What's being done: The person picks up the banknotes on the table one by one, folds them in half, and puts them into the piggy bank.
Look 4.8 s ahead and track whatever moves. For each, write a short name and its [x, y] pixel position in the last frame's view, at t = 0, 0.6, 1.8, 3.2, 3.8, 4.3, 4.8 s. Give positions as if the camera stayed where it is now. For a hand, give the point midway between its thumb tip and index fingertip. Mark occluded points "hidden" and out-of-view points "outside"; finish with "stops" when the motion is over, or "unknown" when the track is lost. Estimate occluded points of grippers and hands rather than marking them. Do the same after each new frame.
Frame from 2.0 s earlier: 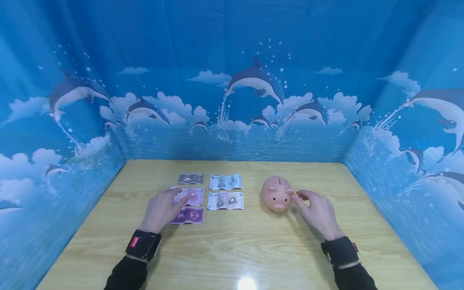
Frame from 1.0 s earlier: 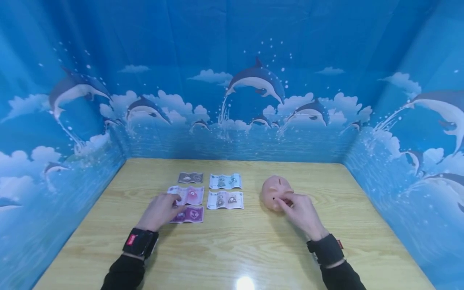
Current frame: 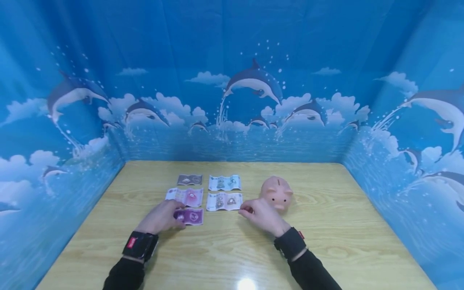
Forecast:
purple banknote: [186, 217] [187, 216] [190, 215] [202, 205] [207, 203] [208, 203] [208, 199]
left hand: [183, 219] [184, 219] [187, 209] [201, 199] [203, 197] [204, 198] [202, 191]
right hand: [238, 213] [228, 215] [215, 213] [216, 198] [219, 196] [219, 198] [221, 195]

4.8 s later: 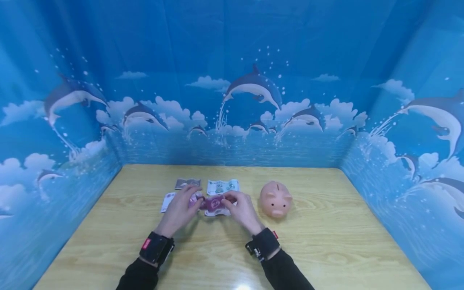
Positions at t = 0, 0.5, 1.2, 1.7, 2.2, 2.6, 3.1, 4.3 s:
purple banknote: [207, 204] [210, 199] [211, 198] [213, 199] [213, 199] [211, 199] [213, 199] [216, 198]
left hand: [201, 195] [203, 192] [209, 193] [211, 195] [212, 197] [210, 195] [212, 196] [211, 200]

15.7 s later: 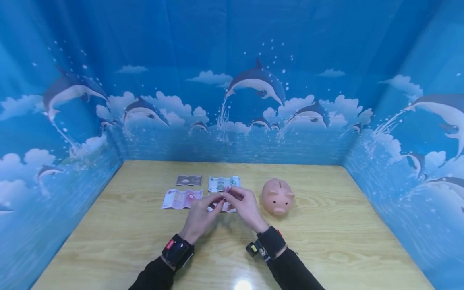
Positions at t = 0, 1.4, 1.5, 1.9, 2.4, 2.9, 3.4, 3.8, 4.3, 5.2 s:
purple banknote: [226, 192] [241, 189] [244, 188] [252, 186] [262, 183] [269, 179] [276, 178] [286, 177] stops
left hand: [223, 200] [238, 198] [240, 197] [248, 194] [257, 191] [265, 188] [270, 186] [275, 186] [280, 190] [282, 190]
right hand: [222, 193] [237, 193] [239, 193] [247, 190] [256, 187] [264, 184] [274, 179] [284, 178] [283, 179] [281, 179]

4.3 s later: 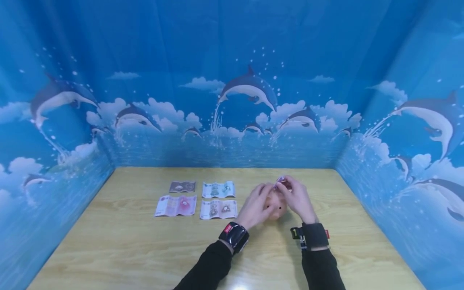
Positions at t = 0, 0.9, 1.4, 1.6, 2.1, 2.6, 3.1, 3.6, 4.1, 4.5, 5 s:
purple banknote: [281, 180] [278, 181] [276, 182] [276, 182] [274, 184] [274, 188] [274, 189] hidden hidden hidden hidden

